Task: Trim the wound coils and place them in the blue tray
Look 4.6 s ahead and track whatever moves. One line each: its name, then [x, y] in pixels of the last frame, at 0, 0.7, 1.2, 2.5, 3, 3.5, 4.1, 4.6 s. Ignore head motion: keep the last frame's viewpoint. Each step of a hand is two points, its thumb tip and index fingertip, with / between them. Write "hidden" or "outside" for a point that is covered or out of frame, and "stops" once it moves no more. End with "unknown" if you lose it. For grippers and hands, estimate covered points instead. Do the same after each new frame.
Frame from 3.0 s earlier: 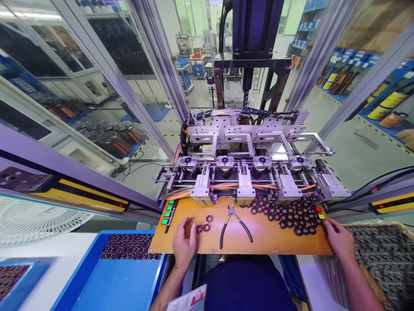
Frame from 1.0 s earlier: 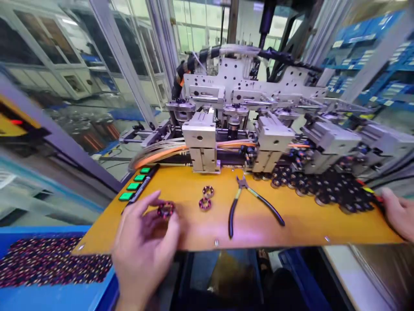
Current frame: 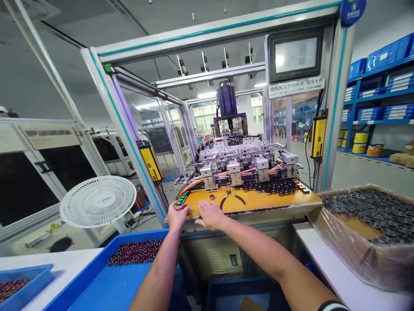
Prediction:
small ring-shaped coil wound with red wire: hidden [186, 272] [201, 300] [218, 286] [215, 285] [220, 292] [222, 298] [225, 298]
left hand: [182, 198]/[180, 198] [193, 273]/[179, 252] [205, 310]/[190, 278] [221, 302]/[205, 271] [220, 301]/[203, 266] [222, 307]/[217, 284] [223, 308]/[223, 288] [224, 310]/[225, 289]
right hand: [194, 222]/[197, 207] [205, 235]/[204, 218] [219, 305]/[216, 302] [218, 290]/[225, 290] [224, 287]/[230, 286] [226, 283]/[233, 292] [226, 280]/[234, 290] [232, 291]/[242, 299]

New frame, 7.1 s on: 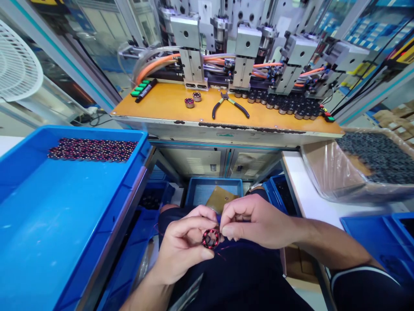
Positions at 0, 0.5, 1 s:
small ring-shaped coil wound with red wire: [211, 238] [214, 240] [211, 248]
left hand: [215, 257]/[216, 226] [218, 258]/[218, 232] [207, 272]/[217, 244]
right hand: [222, 234]/[225, 239] [227, 245]/[231, 250] [221, 253]/[220, 245]

